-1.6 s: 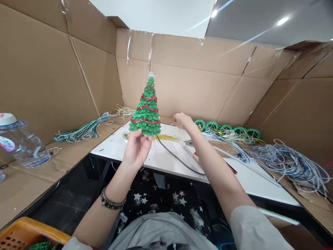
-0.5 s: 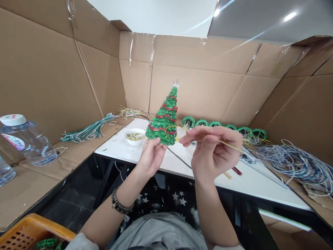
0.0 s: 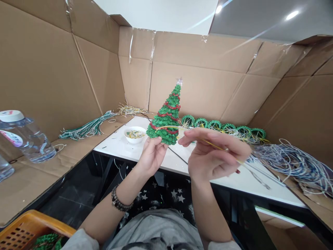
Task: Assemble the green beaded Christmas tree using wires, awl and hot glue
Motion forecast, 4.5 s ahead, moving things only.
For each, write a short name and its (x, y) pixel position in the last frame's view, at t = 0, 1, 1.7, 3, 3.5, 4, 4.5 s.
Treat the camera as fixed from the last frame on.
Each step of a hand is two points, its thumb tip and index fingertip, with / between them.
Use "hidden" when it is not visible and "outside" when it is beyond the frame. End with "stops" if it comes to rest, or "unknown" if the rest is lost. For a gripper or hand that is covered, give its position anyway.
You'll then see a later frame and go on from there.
green Christmas tree with red garland and star: (167, 120) (169, 122) (171, 123) (172, 125) (172, 125) (175, 128) (177, 126)
yellow and white wire pair: (204, 141) (210, 183) (224, 173) (185, 180) (185, 177) (194, 183) (190, 183)
left hand: (163, 135)/(160, 131) (167, 138)/(161, 136) (169, 139)/(163, 135) (171, 140)/(166, 138) (173, 142)/(167, 139) (176, 145)/(172, 141) (178, 147)/(172, 142)
right hand: (228, 154)/(213, 136) (188, 164)/(176, 148) (195, 150)/(179, 146) (175, 144)/(174, 141) (178, 145)/(177, 140) (179, 148)/(188, 148) (181, 148)/(190, 158)

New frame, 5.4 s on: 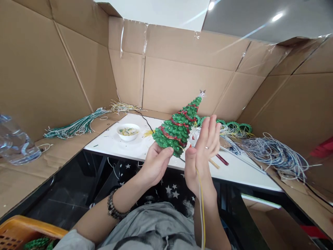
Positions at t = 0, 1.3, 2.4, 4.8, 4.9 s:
green Christmas tree with red garland and star: (177, 129) (183, 131) (206, 129) (181, 131) (182, 131)
yellow and white wire pair: (201, 194) (186, 146) hidden hidden hidden
left hand: (177, 146)/(173, 139) (176, 140)/(175, 135) (164, 138)/(166, 136) (172, 138)/(160, 153) (172, 139)/(161, 153)
right hand: (187, 151)/(204, 119) (181, 145)/(188, 130) (207, 139)/(207, 129) unknown

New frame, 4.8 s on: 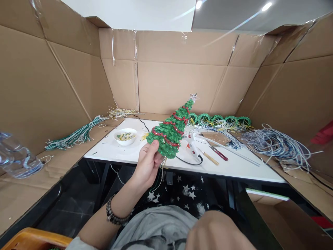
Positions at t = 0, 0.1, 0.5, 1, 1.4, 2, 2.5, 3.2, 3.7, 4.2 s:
green Christmas tree with red garland and star: (171, 132) (171, 132) (172, 131) (171, 132) (170, 130) (170, 130) (169, 130) (161, 130) (159, 136) (155, 134)
white hot glue gun: (190, 141) (190, 141) (190, 141) (190, 141) (190, 141) (190, 141) (190, 141) (189, 140) (198, 144) (183, 158)
left hand: (160, 140)/(153, 155) (161, 141)/(154, 155) (167, 146)/(166, 151) (169, 147)/(167, 153) (167, 146)/(164, 155) (175, 151)/(171, 156) (172, 149)/(168, 155) (158, 135)/(152, 145) (157, 135)/(152, 144) (156, 134)/(149, 150)

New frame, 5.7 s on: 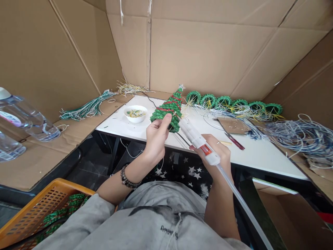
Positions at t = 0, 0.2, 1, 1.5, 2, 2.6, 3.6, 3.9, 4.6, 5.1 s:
green Christmas tree with red garland and star: (170, 111) (170, 111) (169, 110) (170, 109) (173, 105) (174, 104) (203, 113) (203, 114) (211, 117) (211, 118)
white hot glue gun: (198, 141) (198, 141) (199, 141) (207, 140) (207, 120) (227, 139) stops
left hand: (172, 110)/(163, 130) (172, 110)/(163, 130) (172, 110)/(162, 130) (172, 110)/(162, 130) (175, 111)/(163, 130) (178, 113)/(163, 131) (193, 132)/(186, 134) (196, 135)/(186, 139) (195, 142)/(185, 145) (198, 142)/(186, 144)
right hand: (194, 144)/(195, 147) (193, 144)/(194, 146) (193, 144)/(194, 146) (195, 142)/(197, 140) (197, 122)/(201, 125) (207, 136)/(211, 135) unknown

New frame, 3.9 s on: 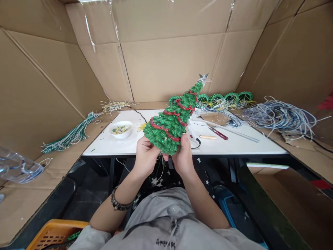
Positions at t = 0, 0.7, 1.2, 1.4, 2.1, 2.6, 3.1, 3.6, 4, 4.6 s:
green Christmas tree with red garland and star: (173, 121) (181, 122) (181, 123) (179, 124) (180, 123) (175, 125) (173, 127) (170, 129) stops
left hand: (170, 141)/(165, 146) (169, 148)/(165, 153) (174, 148)/(166, 151) (172, 147)/(164, 152) (172, 147)/(164, 150) (173, 149)/(165, 156) (176, 147)/(168, 156) (174, 150)/(167, 162) (173, 150)/(166, 163) (176, 154)/(168, 166)

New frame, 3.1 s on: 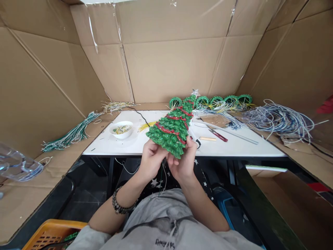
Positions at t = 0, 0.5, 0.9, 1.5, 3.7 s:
green Christmas tree with red garland and star: (174, 128) (172, 130) (172, 130) (173, 132) (173, 136)
left hand: (177, 147)/(169, 156) (175, 150)/(168, 162) (174, 151)/(167, 163) (177, 154)/(169, 166) (178, 152)/(180, 157)
right hand: (187, 133)/(176, 151) (184, 137)/(171, 150) (183, 137)/(168, 138) (188, 138)/(173, 154) unknown

